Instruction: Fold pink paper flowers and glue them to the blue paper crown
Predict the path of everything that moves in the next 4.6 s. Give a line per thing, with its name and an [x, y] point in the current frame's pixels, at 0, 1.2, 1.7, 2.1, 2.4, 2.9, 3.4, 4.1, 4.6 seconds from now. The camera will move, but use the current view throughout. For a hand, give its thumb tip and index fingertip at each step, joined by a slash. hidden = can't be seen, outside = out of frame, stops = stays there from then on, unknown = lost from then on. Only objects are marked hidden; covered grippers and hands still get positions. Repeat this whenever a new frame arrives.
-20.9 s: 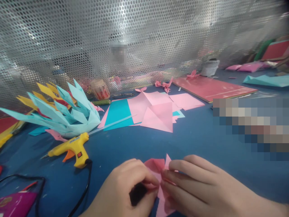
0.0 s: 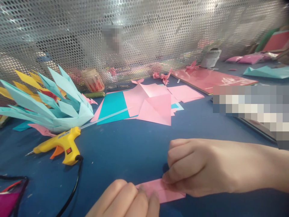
folded pink paper: [158, 191] [157, 191] [156, 192] [155, 183] [157, 201] hidden hidden hidden outside
right hand: [178, 193]/[191, 197] [176, 198]/[184, 201] [177, 199]/[175, 198] [177, 172]/[180, 190] [168, 206]/[173, 212] unknown

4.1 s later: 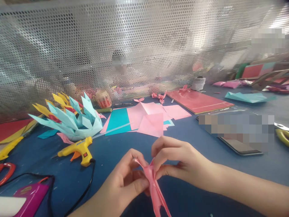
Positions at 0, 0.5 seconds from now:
folded pink paper: [153, 187] [155, 195]
left hand: [152, 176]/[147, 170] [150, 190]/[152, 189]
right hand: [156, 171]/[155, 175] [154, 177]/[155, 183]

